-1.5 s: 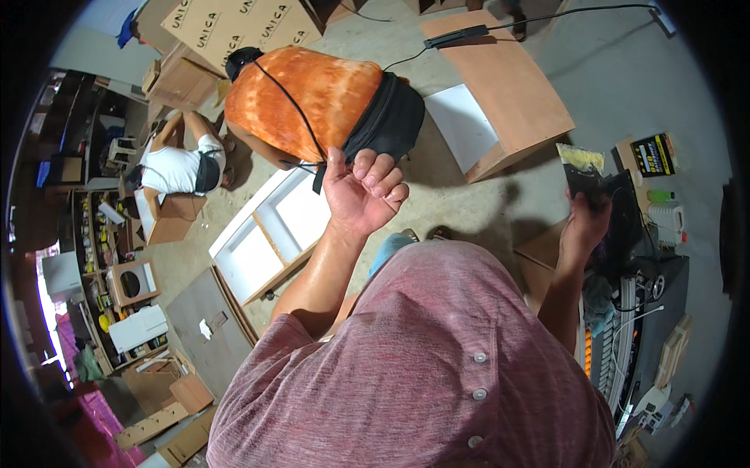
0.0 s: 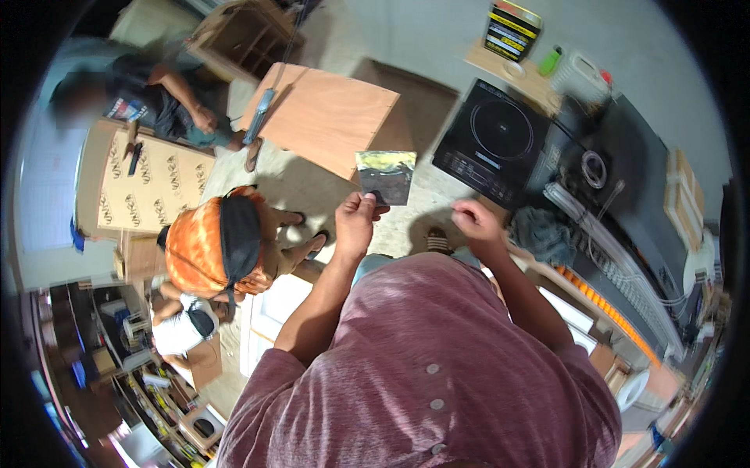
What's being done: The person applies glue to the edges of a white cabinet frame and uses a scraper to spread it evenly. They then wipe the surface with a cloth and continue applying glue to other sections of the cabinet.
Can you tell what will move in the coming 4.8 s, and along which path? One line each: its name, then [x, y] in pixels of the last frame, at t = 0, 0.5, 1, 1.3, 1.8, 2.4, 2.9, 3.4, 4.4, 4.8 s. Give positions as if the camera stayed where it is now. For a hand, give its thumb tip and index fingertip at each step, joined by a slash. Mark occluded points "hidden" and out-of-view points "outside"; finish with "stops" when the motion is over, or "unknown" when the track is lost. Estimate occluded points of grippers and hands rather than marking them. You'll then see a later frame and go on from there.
dark metal scraper with yellow glue on its edge: [386, 178] [351, 185] [371, 176] [369, 179] [365, 171] [365, 116] [351, 118] [327, 263] [401, 403] [382, 421]
left hand: [370, 196]/[377, 204] [345, 205]/[352, 210] [360, 198]/[365, 203] [356, 201]/[362, 204] [345, 199]/[351, 195] [317, 221]/[328, 230] [348, 139]/[356, 148] [342, 279]/[346, 285] [408, 401]/[414, 394] [388, 418]/[391, 412]
right hand: [457, 217]/[456, 211] [532, 222]/[539, 229] [432, 199]/[440, 198] [418, 199]/[420, 197] [381, 191]/[380, 198] [382, 132]/[383, 144] [374, 145]/[377, 151] [371, 152]/[384, 140] [273, 386]/[277, 373] [263, 394]/[260, 384]

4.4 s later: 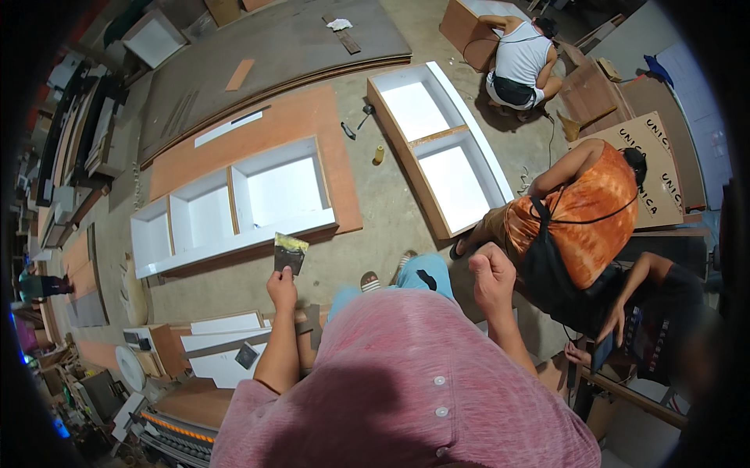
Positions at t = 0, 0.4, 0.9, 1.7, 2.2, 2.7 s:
dark metal scraper with yellow glue on its edge: [289, 254] [279, 200] [277, 124] [307, 25] [331, 2] outside
left hand: [287, 267]/[290, 278] [278, 211]/[283, 221] [276, 131]/[279, 142] [304, 27]/[301, 33] [325, 3]/[322, 8] outside/[334, 3]
right hand: [475, 253]/[477, 268] [452, 159]/[466, 172] [470, 136]/[469, 134] [439, 103]/[436, 99] [419, 96]/[418, 97] [438, 63]/[437, 64]

